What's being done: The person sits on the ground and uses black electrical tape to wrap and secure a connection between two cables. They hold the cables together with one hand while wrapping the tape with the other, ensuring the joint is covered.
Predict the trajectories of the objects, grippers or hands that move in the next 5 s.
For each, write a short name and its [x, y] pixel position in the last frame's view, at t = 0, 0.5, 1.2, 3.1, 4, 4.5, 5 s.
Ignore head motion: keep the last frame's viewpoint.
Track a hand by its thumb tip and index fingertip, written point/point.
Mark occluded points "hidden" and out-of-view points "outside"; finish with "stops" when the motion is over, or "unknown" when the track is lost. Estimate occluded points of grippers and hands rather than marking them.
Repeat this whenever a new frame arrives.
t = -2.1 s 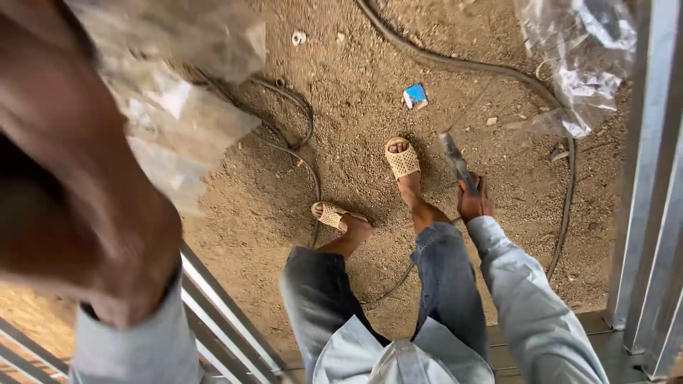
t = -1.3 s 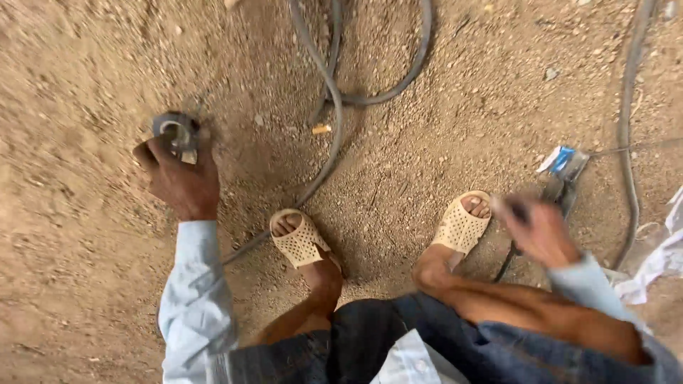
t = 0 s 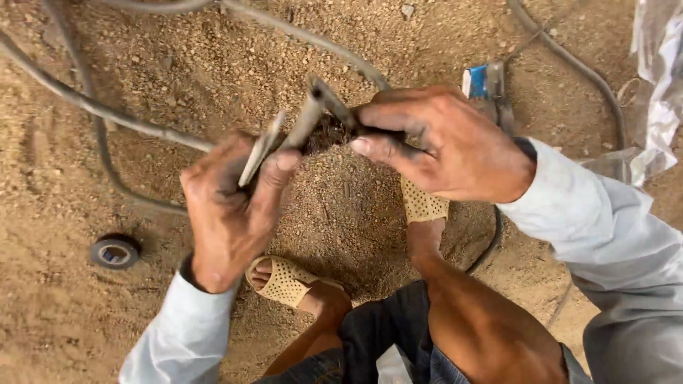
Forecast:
thin welding rods: [263, 149] [259, 132] [194, 157] [242, 144] [144, 255] [109, 284] [151, 375]
thick grey cable with stripped end: [160, 131] [116, 179] [117, 160] [150, 156] [104, 199] [56, 230] [62, 284]
grey cable with frayed copper end: [347, 55] [376, 67] [330, 51] [279, 14] [279, 102] [299, 84] [322, 83]
left hand: [289, 155]/[271, 184] [268, 178]/[276, 177] [273, 186]/[285, 194] [286, 206]/[291, 170] [219, 233]/[216, 186] [230, 257]/[199, 206] [249, 280]/[241, 269]
right hand: [363, 147]/[344, 139] [340, 164]/[332, 154] [312, 177]/[307, 144] [354, 95]/[342, 68] [272, 229]/[248, 184] [275, 235]/[254, 185] [294, 241]/[281, 219]

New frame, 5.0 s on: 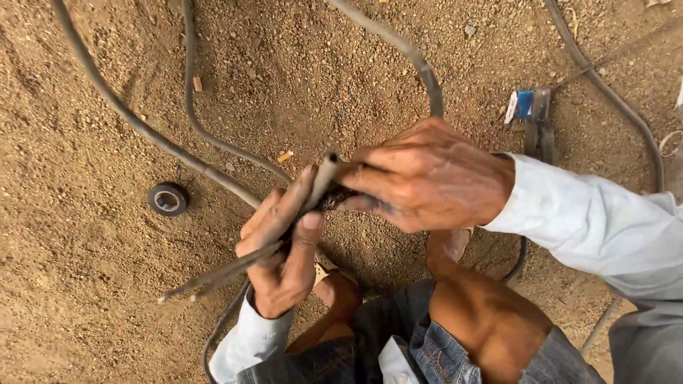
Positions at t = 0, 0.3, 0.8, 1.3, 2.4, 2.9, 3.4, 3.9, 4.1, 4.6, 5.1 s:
thin welding rods: [229, 271] [273, 196] [356, 262] [350, 231] [313, 206] [297, 217] [294, 209] [288, 218] [300, 213] [271, 243] [232, 241]
thick grey cable with stripped end: [197, 165] [208, 135] [222, 164] [238, 147] [241, 145] [229, 155] [246, 147] [296, 162] [288, 152] [361, 104] [353, 112]
grey cable with frayed copper end: [416, 59] [416, 65] [410, 71] [405, 88] [364, 86] [391, 94] [384, 105] [372, 112] [355, 105] [370, 78] [368, 83]
left hand: [317, 217]/[318, 200] [331, 210]/[325, 170] [338, 217]/[353, 194] [334, 202]/[352, 177] [341, 186]/[365, 160] [326, 198]/[349, 171] [326, 196]/[342, 182] [353, 199]/[364, 187] [346, 193]/[359, 181] [294, 240]/[266, 225] [211, 218]/[187, 219]
right hand: [357, 196]/[347, 178] [364, 196]/[342, 175] [385, 210]/[372, 208] [398, 204]/[416, 202] [384, 170]/[356, 177] [383, 228]/[356, 178] [373, 214]/[363, 187] [382, 197]/[378, 192] [370, 190]/[370, 188] [415, 131]/[428, 134] [406, 134]/[412, 132]

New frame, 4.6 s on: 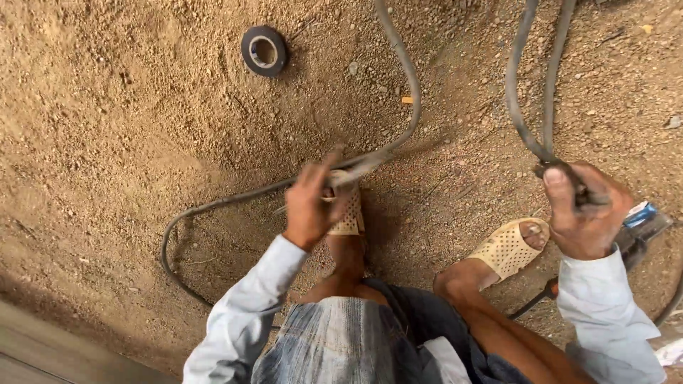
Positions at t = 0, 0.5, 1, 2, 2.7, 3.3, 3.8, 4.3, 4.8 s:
black electrical tape roll: [264, 51] [264, 51] [320, 91] [490, 143] [521, 187] [522, 187] [517, 156] [473, 141] [651, 158]
thin welding rods: [341, 176] [301, 145] stops
thick grey cable with stripped end: [515, 107] [503, 110] [527, 110] [572, 91] [579, 78] [547, 58] outside outside hidden
grey cable with frayed copper end: [551, 91] [549, 94] [558, 92] [602, 95] [607, 86] [595, 73] [661, 9] [662, 63] outside
left hand: [344, 181]/[336, 151] [283, 102]/[258, 84] [287, 96]/[321, 39] [472, 124]/[505, 111] [496, 146]/[528, 183] [522, 162]/[524, 169] [536, 166]/[524, 119] [497, 98]/[491, 96] outside/[674, 97]
right hand: [551, 173]/[549, 181] [543, 171]/[539, 170] [567, 169]/[565, 177] [623, 156]/[582, 162] [607, 128]/[579, 124] [584, 128]/[552, 134] [667, 110]/[613, 114] outside/[652, 101] unknown

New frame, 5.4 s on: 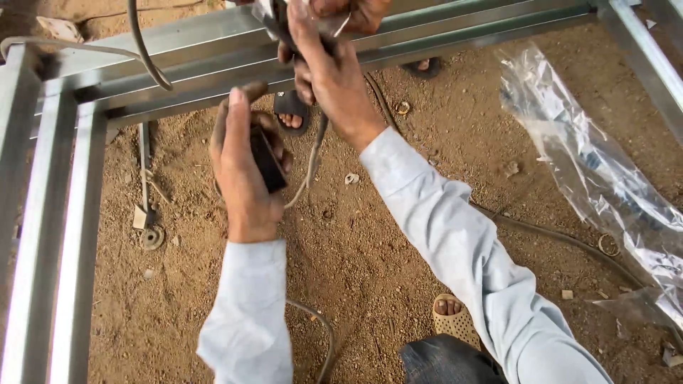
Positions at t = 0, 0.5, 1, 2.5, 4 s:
black electrical tape roll: [266, 160] [280, 159] [323, 193] [345, 233] [371, 208]
thick grey cable with stripped end: [144, 53] [277, 58] [256, 162] [220, 210] [234, 206]
grey cable with frayed copper end: [316, 149] [306, 189] [296, 206] [336, 190] [357, 188]
left hand: [243, 105]/[261, 90] [276, 162]/[265, 131] [313, 202]/[307, 182] [319, 234]/[322, 188] [325, 210]/[331, 199]
right hand: [296, 21]/[281, 55] [303, 109]/[299, 140] [331, 165]/[325, 180] [338, 216]/[340, 224] [353, 216]/[357, 179]

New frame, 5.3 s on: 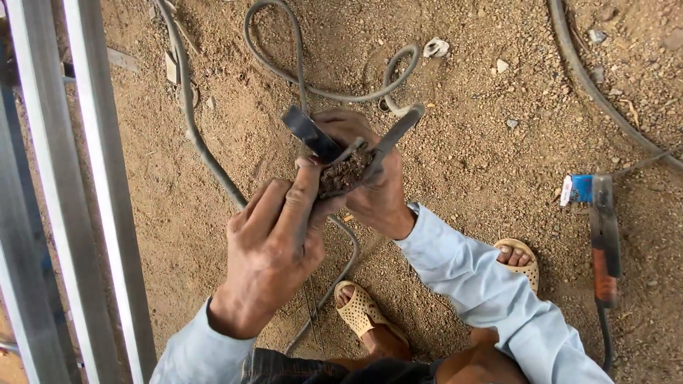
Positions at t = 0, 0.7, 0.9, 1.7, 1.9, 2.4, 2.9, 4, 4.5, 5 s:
black electrical tape roll: [311, 133] [298, 133] [291, 134] [353, 184] [354, 221] [307, 168] [360, 199] [351, 207] [369, 224] [384, 255]
thick grey cable with stripped end: [211, 162] [203, 164] [200, 167] [209, 153] [198, 169] [215, 193] [200, 186] [224, 156] [215, 175] [209, 189]
grey cable with frayed copper end: [400, 126] [384, 119] [376, 116] [369, 103] [376, 130] [391, 184] [381, 184] [375, 141] [382, 156] [380, 158]
left hand: [335, 203]/[311, 156] [321, 196]/[295, 159] [316, 198]/[288, 162] [310, 173]/[297, 149] [315, 179]/[313, 175] [340, 235]/[322, 227] [326, 206]/[317, 173] [321, 191]/[314, 167] [311, 191]/[318, 169] [312, 201]/[326, 175]
right hand: [320, 170]/[317, 134] [322, 166]/[311, 130] [314, 169]/[305, 134] [339, 214]/[349, 191] [341, 264]/[351, 244] [288, 154]/[318, 182] [318, 179]/[351, 197] [337, 199]/[324, 191] [348, 238]/[350, 201] [366, 284]/[353, 216]

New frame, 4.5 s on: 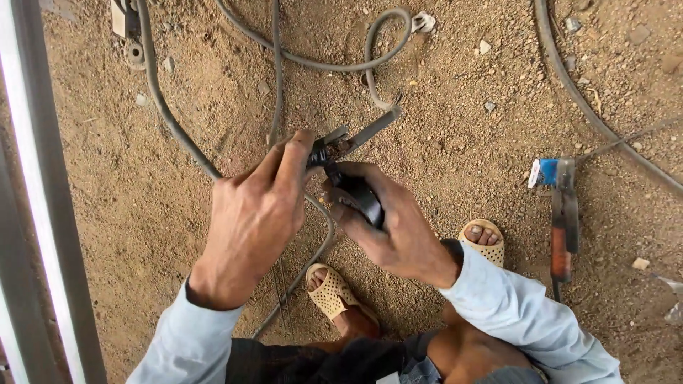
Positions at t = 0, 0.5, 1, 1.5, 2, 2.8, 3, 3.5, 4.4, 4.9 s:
black electrical tape roll: [359, 199] [376, 230] [352, 172] [338, 156] [317, 132] [326, 180] [325, 190] [322, 198] [325, 233] [287, 193]
thick grey cable with stripped end: [184, 139] [175, 154] [201, 168] [209, 161] [215, 164] [185, 137] [169, 140] [155, 148] [169, 156] [159, 164]
grey cable with frayed copper end: [374, 127] [372, 129] [386, 172] [373, 107] [365, 89] [343, 125] [338, 128] [339, 134] [334, 107] [325, 113]
left hand: [295, 162]/[304, 138] [295, 174]/[312, 146] [319, 215]/[335, 202] [324, 224]/[331, 218] [319, 225]/[321, 211] [278, 200]/[277, 171] [278, 205]/[279, 169] [279, 206]/[283, 158] [303, 216]/[290, 196] [289, 214]/[274, 205]
right hand: [336, 214]/[338, 175] [353, 263]/[348, 187] [429, 112]/[400, 153] [331, 203]/[329, 171] [321, 178]/[318, 167] [349, 123]/[362, 141] [319, 149]/[326, 176] [325, 228]/[329, 237] [324, 279]/[346, 212] [303, 225]/[295, 201]

